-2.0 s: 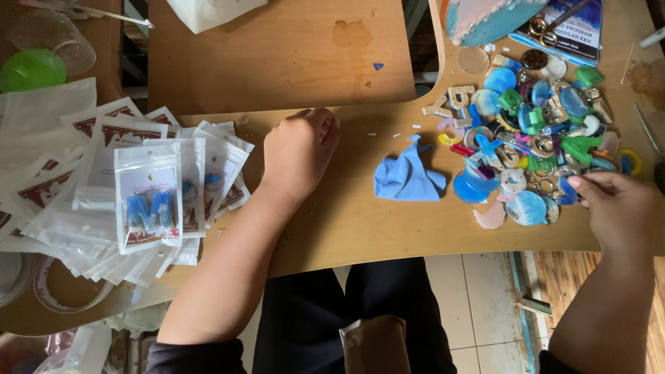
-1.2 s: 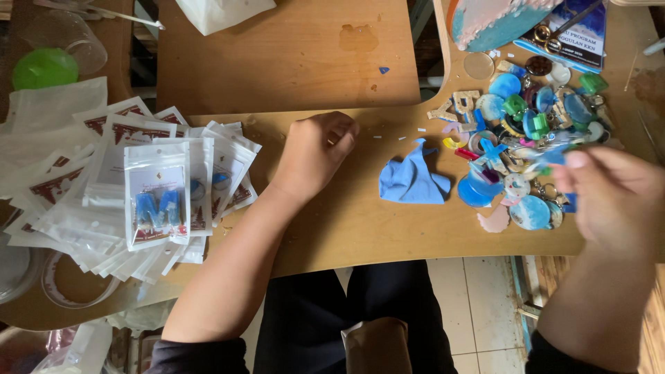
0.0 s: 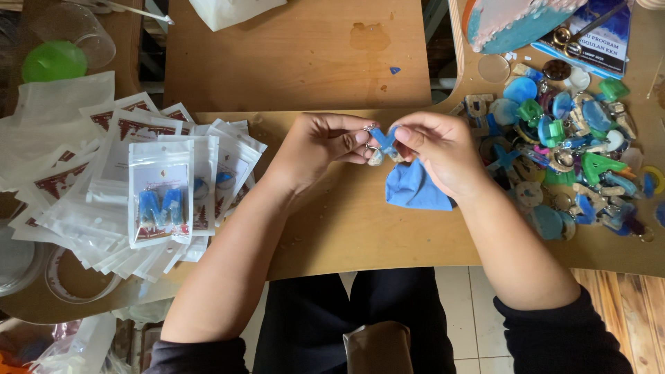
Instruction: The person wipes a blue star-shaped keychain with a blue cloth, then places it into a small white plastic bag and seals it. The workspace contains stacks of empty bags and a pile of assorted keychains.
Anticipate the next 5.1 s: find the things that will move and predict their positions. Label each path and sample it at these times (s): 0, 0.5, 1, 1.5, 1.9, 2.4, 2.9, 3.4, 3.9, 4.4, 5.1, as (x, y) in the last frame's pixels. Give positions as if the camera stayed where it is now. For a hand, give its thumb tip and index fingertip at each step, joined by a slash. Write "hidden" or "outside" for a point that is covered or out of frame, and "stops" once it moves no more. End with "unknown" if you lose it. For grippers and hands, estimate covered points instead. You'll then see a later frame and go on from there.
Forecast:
blue X-shaped resin keychain: (384, 145) (386, 144) (380, 152) (376, 153) (379, 150) (373, 141) (372, 139) (372, 139) (378, 152) (378, 150) (377, 142)
blue cloth: (417, 188) (417, 188) (417, 188) (417, 188) (417, 188) (420, 184) (406, 168) (413, 127) (398, 142) (400, 169) (441, 128)
left hand: (369, 135)/(377, 124) (368, 141)/(376, 127) (364, 136)/(376, 132) (372, 139)/(375, 136) (371, 139)/(374, 137) (359, 126)/(364, 134) (361, 123)/(365, 127) (364, 118)/(372, 122) (375, 136)/(382, 139) (374, 132)/(383, 133) (367, 122)/(374, 132)
right hand: (396, 133)/(391, 128) (396, 128)/(392, 122) (390, 137)/(387, 134) (393, 142)/(389, 137) (396, 138)/(389, 133) (429, 158)/(442, 169) (419, 176)/(434, 173) (415, 129)/(418, 116) (409, 124)/(428, 115) (394, 145)/(382, 133) (435, 114)/(447, 114)

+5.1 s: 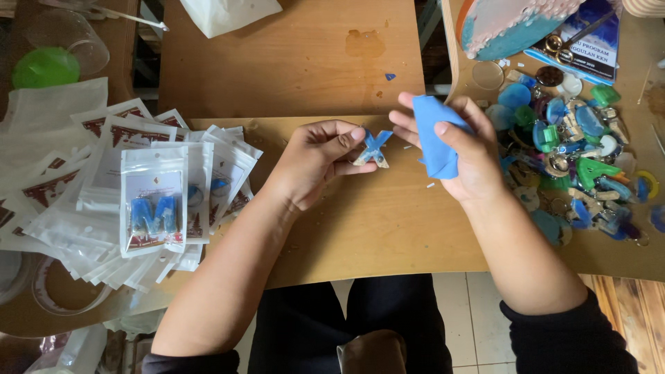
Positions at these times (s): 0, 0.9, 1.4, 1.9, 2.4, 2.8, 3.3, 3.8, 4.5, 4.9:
blue X-shaped resin keychain: (373, 149) (368, 150) (370, 145) (369, 148) (368, 146) (374, 148) (377, 151) (367, 151) (367, 158) (374, 167)
blue cloth: (437, 135) (386, 144) (379, 163) (389, 144) (383, 161) (400, 139) (398, 140) (389, 154) stops
left hand: (364, 129)/(370, 139) (364, 130)/(369, 139) (361, 128)/(366, 135) (361, 131)/(368, 139) (358, 128)/(368, 135) (356, 129)/(367, 137) (359, 128)/(381, 128) (355, 125)/(376, 124) (354, 128)/(377, 132) (363, 142)/(381, 146)
right hand: (431, 121)/(443, 121) (393, 156)/(383, 142) (379, 168)/(366, 165) (396, 150)/(383, 138) (387, 162)/(371, 160) (407, 145)/(391, 133) (405, 148)/(389, 132) (397, 158)/(375, 152) stops

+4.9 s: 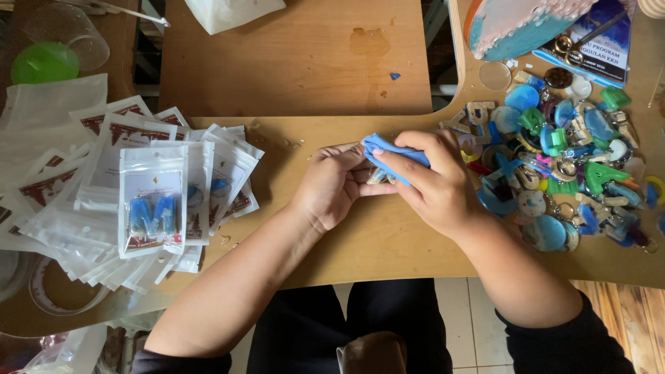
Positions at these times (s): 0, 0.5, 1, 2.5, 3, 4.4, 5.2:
blue X-shaped resin keychain: (379, 168) (367, 146) (380, 169) (370, 151) (372, 151) (373, 150) (365, 141)
blue cloth: (392, 156) (399, 166) (393, 159) (400, 167) (388, 164) (407, 137) (394, 143)
left hand: (369, 143)/(387, 147) (349, 120)/(372, 125) (369, 147)/(389, 149) (355, 125)/(378, 133) (361, 130)/(382, 137) (355, 123)/(378, 130) (345, 119)/(367, 123)
right hand: (402, 160)/(379, 150) (409, 164)/(386, 168) (403, 158)/(381, 155) (411, 163)/(387, 172) (401, 165)/(375, 159) (421, 143)/(394, 133) (404, 154)/(384, 139)

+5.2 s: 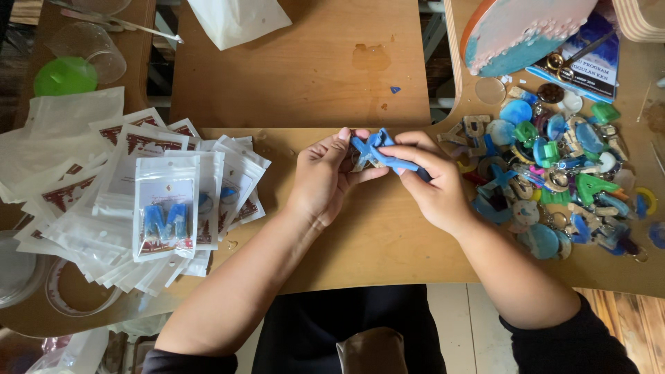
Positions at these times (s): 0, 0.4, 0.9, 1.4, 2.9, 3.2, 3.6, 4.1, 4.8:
blue X-shaped resin keychain: (366, 152) (365, 151) (366, 152) (363, 147) (379, 157) (384, 159) (381, 161) (380, 160) (378, 153)
blue cloth: (393, 154) (396, 157) (398, 148) (388, 151) (404, 151) (413, 147) (414, 153) (407, 163) (406, 155)
left hand: (346, 131)/(368, 135) (347, 131)/(368, 134) (347, 128)/(368, 132) (344, 129)/(364, 133) (366, 140)/(369, 141) (380, 156)/(379, 140) (384, 157)/(387, 155) (375, 146)/(384, 159) (375, 147)/(383, 154)
right hand: (403, 164)/(383, 150) (406, 167)/(387, 155) (405, 160)/(387, 141) (396, 163)/(381, 142) (393, 161)/(395, 145) (402, 154)/(405, 144) (397, 159)/(404, 152) (403, 160)/(393, 152) (407, 160)/(394, 151)

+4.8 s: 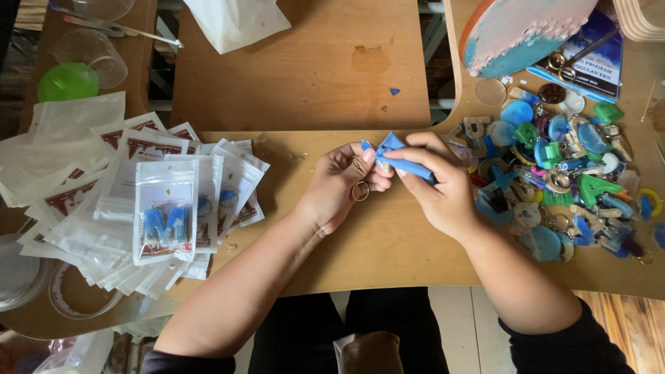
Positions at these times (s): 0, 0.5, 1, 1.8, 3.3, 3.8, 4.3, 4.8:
blue cloth: (404, 158) (407, 160) (401, 170) (413, 152) (408, 161) (420, 147) (459, 114) (414, 119)
left hand: (374, 149)/(382, 156) (369, 144)/(377, 152) (367, 145)/(375, 156) (378, 155)/(390, 167) (374, 147)/(381, 155) (380, 156)/(385, 156) (365, 140)/(370, 141) (363, 141)/(368, 142)
right hand: (405, 162)/(392, 154) (405, 167)/(394, 162) (400, 175)/(386, 164) (416, 157)/(401, 144) (394, 170)/(395, 155) (407, 149)/(407, 139) (445, 123)/(444, 106) (410, 127)/(404, 107)

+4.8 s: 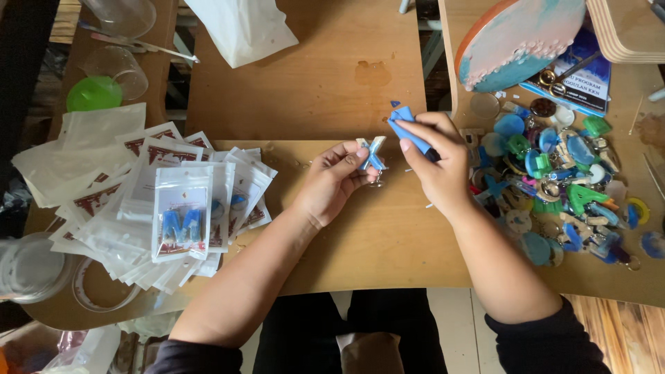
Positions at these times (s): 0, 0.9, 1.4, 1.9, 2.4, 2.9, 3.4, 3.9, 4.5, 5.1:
blue X-shaped resin keychain: (371, 153) (369, 150) (364, 148) (366, 152) (357, 146) (373, 153) (370, 151) (372, 152) (373, 154) (385, 173)
blue cloth: (409, 130) (392, 151) (388, 156) (390, 159) (403, 148) (399, 151) (396, 153) (401, 153) (402, 152) (410, 155)
left hand: (363, 149)/(368, 151) (363, 148)/(369, 147) (360, 148)/(363, 146) (361, 148)/(365, 149) (349, 143)/(349, 141) (364, 155)/(367, 133) (366, 156)/(369, 142) (368, 157)/(365, 143) (369, 159)/(364, 145) (377, 159)/(381, 150)
right hand: (406, 137)/(401, 120) (391, 160)/(383, 144) (388, 163)/(374, 153) (389, 163)/(375, 155) (399, 156)/(387, 145) (400, 154)/(391, 138) (397, 157)/(388, 145) (398, 155)/(387, 149) (402, 158)/(388, 154) (398, 163)/(396, 155)

